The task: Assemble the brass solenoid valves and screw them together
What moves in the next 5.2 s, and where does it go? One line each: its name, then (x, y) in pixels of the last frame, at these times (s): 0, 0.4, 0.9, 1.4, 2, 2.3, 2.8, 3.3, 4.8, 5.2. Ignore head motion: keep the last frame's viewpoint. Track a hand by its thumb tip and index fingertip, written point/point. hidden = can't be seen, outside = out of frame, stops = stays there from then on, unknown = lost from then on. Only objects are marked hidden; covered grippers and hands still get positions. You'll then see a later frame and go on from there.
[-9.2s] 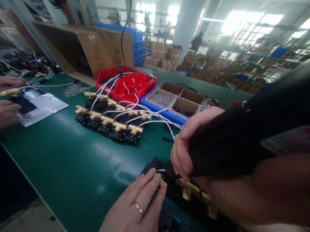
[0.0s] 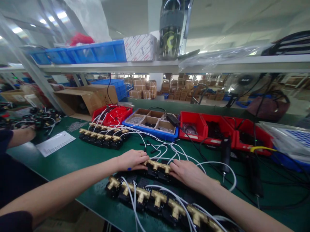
row of black and brass solenoid valves: (158, 171) (158, 166) (160, 161) (163, 161) (168, 161) (167, 160) (160, 158) (167, 159) (164, 158) (173, 163)
black and brass solenoid valve: (216, 192) (216, 192) (216, 192) (216, 192) (206, 183) (205, 182) (207, 181) (217, 174) (216, 171) (218, 173)
left hand: (147, 168)/(146, 162) (150, 161)/(150, 157) (153, 150)/(152, 153) (158, 143)/(157, 144) (161, 164)/(165, 155) (162, 157)/(163, 153) (199, 171)/(200, 163) (193, 159)/(198, 157) (203, 174)/(210, 157) (156, 163)/(160, 144)
right hand: (170, 174)/(173, 168) (168, 167)/(172, 164) (168, 155)/(171, 156) (170, 149)/(174, 148) (207, 183)/(208, 175) (207, 189)/(206, 172) (212, 178)/(210, 171) (202, 154)/(204, 155) (215, 161)/(216, 159) (202, 172)/(204, 154)

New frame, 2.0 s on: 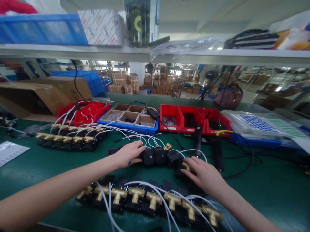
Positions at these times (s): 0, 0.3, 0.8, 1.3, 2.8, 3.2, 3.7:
row of black and brass solenoid valves: (148, 156) (147, 156) (140, 154) (146, 155) (144, 154) (152, 157) (139, 159)
black and brass solenoid valve: (184, 169) (183, 169) (184, 167) (192, 160) (191, 157) (192, 159) (193, 164)
left hand: (141, 160)/(145, 151) (141, 153)/(143, 149) (176, 160)/(177, 153) (171, 150)/(175, 148) (180, 163)/(185, 146) (134, 161)/(138, 140) (117, 160)/(121, 145)
right hand: (182, 170)/(184, 162) (183, 175)/(182, 160) (187, 165)/(185, 158) (179, 144)/(181, 145) (190, 149)/(191, 147) (178, 161)/(179, 144) (159, 160)/(156, 150)

